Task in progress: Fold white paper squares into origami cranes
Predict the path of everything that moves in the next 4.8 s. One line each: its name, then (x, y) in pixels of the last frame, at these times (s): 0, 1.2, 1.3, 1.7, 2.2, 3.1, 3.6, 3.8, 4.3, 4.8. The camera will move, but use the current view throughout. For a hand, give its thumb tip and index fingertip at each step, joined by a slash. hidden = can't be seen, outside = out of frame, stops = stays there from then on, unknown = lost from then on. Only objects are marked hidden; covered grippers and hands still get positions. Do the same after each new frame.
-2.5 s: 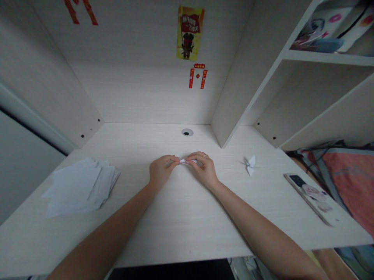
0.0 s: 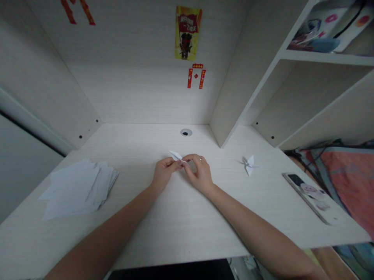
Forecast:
left hand: (182, 162)/(182, 163) (180, 161)/(180, 165) (179, 160)/(179, 164) (180, 160)/(180, 164) (179, 160)/(179, 164) (176, 158)/(175, 164) (175, 157)/(174, 164) (175, 157)/(174, 164) (174, 156)/(174, 164) (177, 158)/(175, 165)
right hand: (185, 164)/(183, 162) (183, 163)/(184, 158) (183, 163)/(182, 161) (183, 163)/(182, 164) (182, 163)/(180, 167) (182, 164)/(182, 168) (182, 165)/(182, 171) (182, 165)/(183, 171) (180, 165)/(181, 170) (180, 166)/(179, 169)

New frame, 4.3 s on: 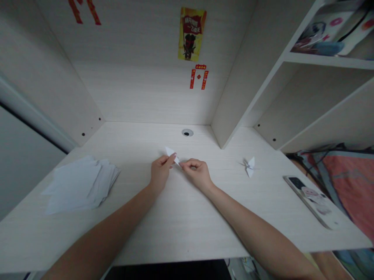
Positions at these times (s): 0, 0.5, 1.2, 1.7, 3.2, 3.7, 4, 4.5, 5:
partly folded white paper crane: (173, 156) (175, 156) (177, 155) (177, 154) (187, 156) (188, 157) (187, 156) (184, 157) (179, 164)
left hand: (175, 156)/(175, 164) (178, 158)/(176, 165) (180, 159)/(180, 166) (181, 160)/(181, 165) (182, 163)/(184, 166) (184, 165)/(186, 169) (185, 164)/(186, 167) (181, 160)/(183, 162) (178, 157)/(178, 162)
right hand: (181, 165)/(182, 170) (180, 166)/(179, 169) (181, 165)/(180, 169) (182, 165)/(181, 170) (190, 160)/(189, 161) (190, 162)/(187, 160) (186, 161)/(186, 159) (188, 163)/(185, 159) (185, 167)/(181, 165)

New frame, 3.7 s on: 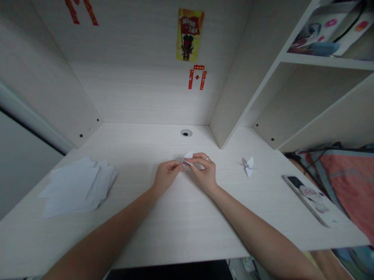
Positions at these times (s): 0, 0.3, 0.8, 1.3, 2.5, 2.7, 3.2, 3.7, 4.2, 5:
partly folded white paper crane: (188, 158) (186, 157) (184, 157) (178, 164) (184, 163) (184, 162) (183, 162) (183, 162) (186, 159) (180, 161)
left hand: (184, 166)/(185, 169) (184, 165)/(186, 167) (180, 161)/(182, 162) (178, 158)/(177, 163) (182, 163)/(181, 163) (182, 162)/(181, 163) (182, 162)/(180, 157) (182, 162)/(180, 158) (183, 165)/(184, 161) (179, 160)/(177, 150)
right hand: (189, 162)/(186, 160) (186, 161)/(185, 159) (187, 163)/(184, 159) (184, 167)/(180, 166) (186, 162)/(184, 161) (186, 162)/(185, 160) (185, 162)/(185, 158) (185, 162)/(185, 158) (191, 159)/(189, 157) (186, 165)/(181, 159)

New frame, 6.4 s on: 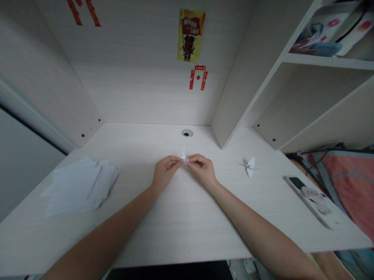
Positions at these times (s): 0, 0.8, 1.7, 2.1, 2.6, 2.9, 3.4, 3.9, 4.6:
left hand: (183, 163)/(182, 163) (182, 161)/(179, 156) (182, 162)/(183, 163) (182, 163)/(183, 163) (181, 163)/(183, 164) (182, 164)/(183, 166) (180, 162)/(182, 162) (183, 163)/(185, 158) (178, 160)/(184, 161)
right hand: (185, 164)/(187, 163) (186, 163)/(184, 161) (186, 161)/(185, 161) (186, 162)/(185, 162) (186, 162)/(185, 163) (185, 163)/(186, 165) (187, 160)/(185, 155) (187, 163)/(184, 161) (188, 160)/(187, 160)

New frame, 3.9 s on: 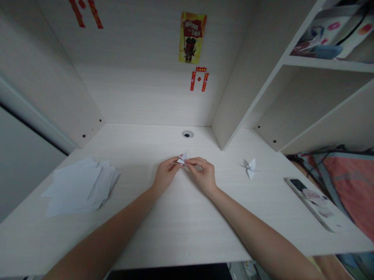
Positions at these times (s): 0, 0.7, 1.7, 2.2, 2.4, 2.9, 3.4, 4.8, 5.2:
left hand: (183, 164)/(185, 159) (179, 161)/(184, 162) (181, 164)/(182, 165) (179, 163)/(180, 165) (178, 164)/(180, 164) (181, 164)/(182, 163) stops

